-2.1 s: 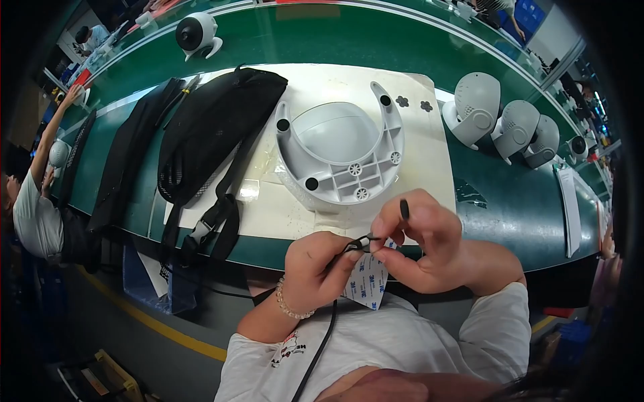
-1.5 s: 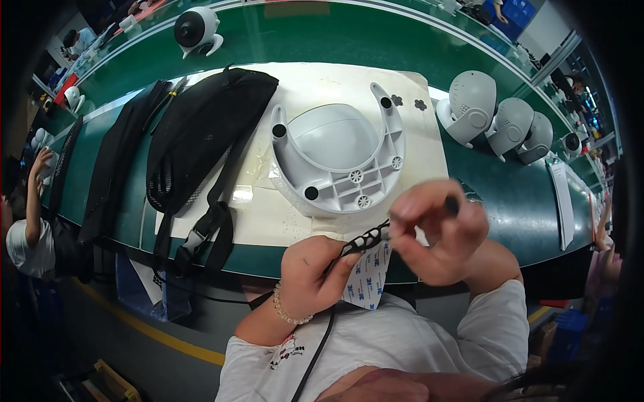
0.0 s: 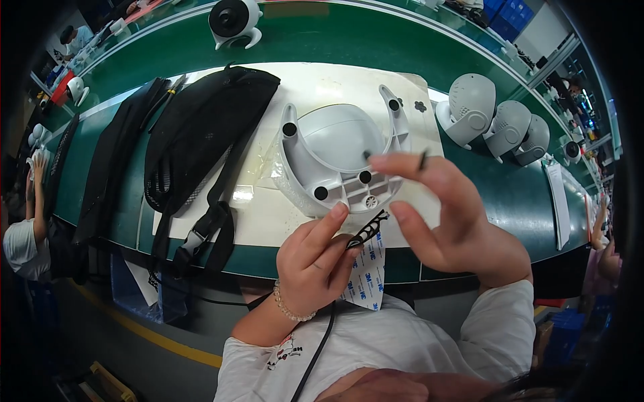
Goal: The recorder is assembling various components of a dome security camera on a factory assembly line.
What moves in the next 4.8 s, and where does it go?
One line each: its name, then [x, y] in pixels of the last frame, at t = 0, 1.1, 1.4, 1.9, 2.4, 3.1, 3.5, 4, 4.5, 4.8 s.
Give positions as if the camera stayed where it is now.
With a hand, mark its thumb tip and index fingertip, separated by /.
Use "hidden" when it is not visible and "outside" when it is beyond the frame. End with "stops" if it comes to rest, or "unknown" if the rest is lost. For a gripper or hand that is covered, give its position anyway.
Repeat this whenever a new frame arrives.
white dome camera: [342, 153] [342, 150] [342, 150] [342, 150] [342, 150] [342, 150] [342, 150] [356, 151] [297, 11] [287, 10]
3M sheet of black rubber pads: [366, 263] [366, 267] [365, 268] [366, 270] [365, 266] [367, 265] [366, 264] [367, 266] [313, 254] [301, 247]
round black rubber pad: [423, 160] [392, 160] [390, 144] [374, 203] [411, 184] [401, 165] [400, 167] [400, 167] hidden hidden
round black rubber pad: [367, 156] [370, 202] [369, 202] [367, 202] [366, 202] [366, 202] [366, 202] [366, 202] hidden hidden
left hand: [352, 248]/[346, 237] [349, 244]/[342, 237] [350, 244]/[342, 235] [352, 243]/[342, 236] [349, 243]/[337, 240] [348, 242]/[335, 240] [349, 240]/[334, 241] [350, 242]/[334, 242] [281, 245]/[274, 239] [269, 251]/[263, 237]
right hand: [402, 207]/[397, 184] [388, 210]/[394, 165] [385, 205]/[397, 144] [393, 233]/[373, 213] [402, 223]/[415, 191] [417, 173]/[413, 163] [413, 181]/[422, 147] [407, 154]/[382, 147] [306, 41]/[311, 36] [281, 49]/[284, 39]

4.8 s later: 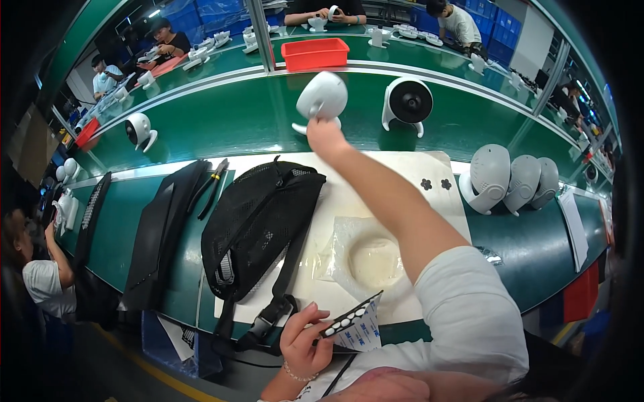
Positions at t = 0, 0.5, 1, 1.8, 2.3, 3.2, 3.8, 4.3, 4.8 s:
white dome camera: [322, 100] [348, 103] stops
white dome camera: [408, 103] [408, 103] [426, 109] [403, 271] stops
3M sheet of black rubber pads: [357, 326] [353, 320] [356, 323] [383, 338] [410, 346] [410, 349] [404, 345] [407, 348] [403, 352]
round black rubber pad: hidden hidden hidden hidden hidden [405, 318] [429, 296] [430, 272] [423, 228]
left hand: [331, 331]/[326, 320] [327, 326]/[318, 318] [323, 323]/[314, 316] [355, 337]/[351, 330] [395, 344]/[377, 341] [402, 343]/[385, 341] [381, 335]/[367, 345] [400, 340]/[385, 325] [399, 338]/[383, 331]
right hand: [314, 131]/[315, 120] [385, 132]/[393, 119] [425, 107]/[422, 103] [395, 314]/[391, 299] [409, 334]/[413, 322] [408, 337]/[415, 331] [420, 331]/[429, 312] [415, 329]/[434, 285] [423, 360]/[415, 361]

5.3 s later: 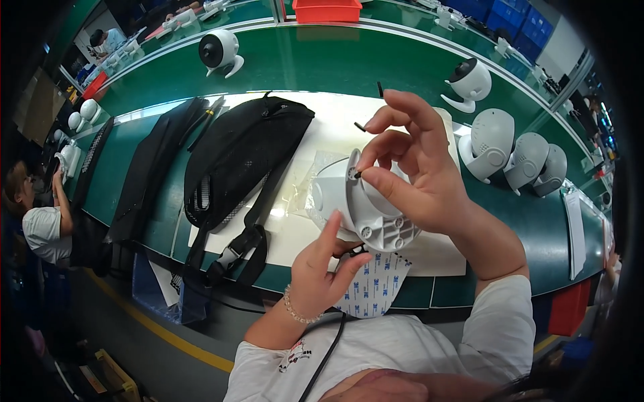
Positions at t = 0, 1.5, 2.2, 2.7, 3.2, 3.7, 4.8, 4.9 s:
white dome camera: [357, 201] [361, 193] [360, 192] [366, 192] [367, 195] [370, 195] stops
3M sheet of black rubber pads: [370, 283] [371, 283] [368, 285] [366, 289] [375, 288] [376, 288] [390, 300] [390, 298]
round black rubber pad: [380, 89] [363, 179] [380, 196] [373, 240] [386, 228] [397, 218] stops
left hand: [366, 258]/[338, 208] [372, 259]/[351, 214] [371, 257]/[351, 212] [369, 252]/[350, 209] [370, 252]/[346, 209] [370, 252]/[346, 208] [380, 286]/[375, 264] [381, 285]/[376, 264]
right hand: [376, 177]/[387, 90] [382, 234]/[367, 183] [393, 238]/[375, 208] [391, 257]/[369, 250] [410, 222]/[413, 216] [406, 227]/[404, 213] [392, 285]/[395, 274] [394, 285]/[396, 275]

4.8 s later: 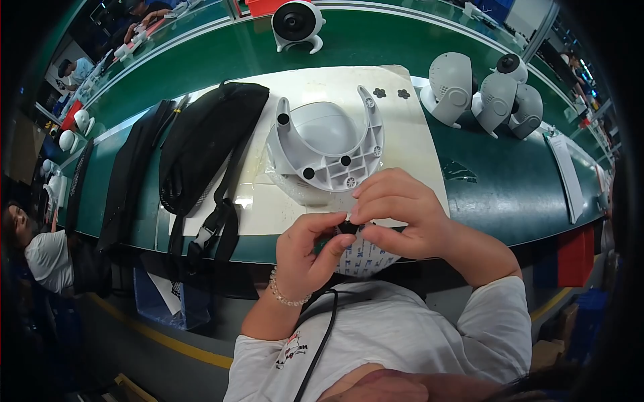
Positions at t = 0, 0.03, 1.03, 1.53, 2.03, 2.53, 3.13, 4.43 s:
white dome camera: [297, 23] [297, 23] [297, 23] [297, 23] [297, 23] [297, 23] [385, 29] [419, 100]
3M sheet of black rubber pads: [362, 251] [362, 250] [355, 245] [356, 244] [356, 243] [352, 244] [332, 266] [339, 255]
left hand: [350, 239]/[340, 215] [351, 238]/[340, 215] [336, 218]/[313, 175] [337, 217]/[313, 174] [335, 219]/[314, 174] [326, 220]/[300, 181] [313, 253]/[308, 224] [303, 228]/[308, 221]
right hand: [362, 235]/[360, 220] [364, 235]/[361, 220] [361, 185]/[364, 177] [360, 188]/[364, 182] [377, 202]/[360, 189] [396, 152]/[384, 132] [386, 49]/[397, 46] [435, 127]/[434, 123]

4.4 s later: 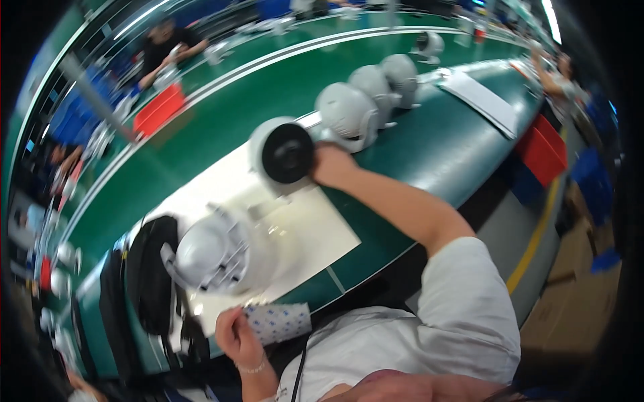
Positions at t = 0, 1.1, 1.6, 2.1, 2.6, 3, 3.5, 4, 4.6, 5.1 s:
3M sheet of black rubber pads: [277, 322] [318, 327] [281, 335] [276, 325] [273, 317] [269, 310] [269, 303] stops
round black rubber pad: hidden hidden hidden hidden hidden [272, 280] [235, 229] [205, 182] [209, 189] [214, 210]
left hand: [238, 316]/[238, 310] [295, 347]/[277, 325] [283, 353]/[274, 344] [282, 331]/[257, 322] [280, 319]/[268, 319] [278, 315]/[265, 315] [276, 313]/[262, 312] [266, 309]/[255, 309] stops
right hand: [312, 165]/[311, 161] [286, 299]/[274, 310] [308, 347]/[277, 319] [295, 327]/[276, 307] [294, 298]/[286, 291] [286, 299]/[279, 287] [280, 290]/[261, 281] [229, 210]/[212, 182] [238, 217]/[212, 195] [251, 224]/[214, 217]

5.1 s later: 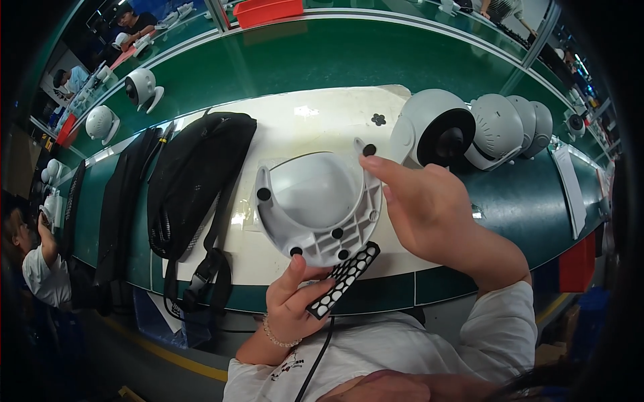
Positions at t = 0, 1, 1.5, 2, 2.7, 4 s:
white dome camera: [318, 203] [318, 201] [318, 200] [318, 199] [310, 215] [346, 37]
3M sheet of black rubber pads: [344, 279] [341, 270] [341, 269] [342, 266] [293, 289] [199, 273]
round black rubber pad: [369, 150] [380, 209] [375, 209] [375, 219] [375, 219] hidden
left hand: [330, 286]/[326, 284] [328, 279]/[324, 277] [327, 278]/[325, 273] [331, 277]/[326, 272] [293, 296]/[282, 289] [195, 280]/[191, 262]
right hand: [397, 191]/[374, 162] [385, 214]/[387, 206] [393, 223]/[384, 208] [392, 204]/[375, 183] [355, 194]/[357, 194] [231, 86]/[240, 73]

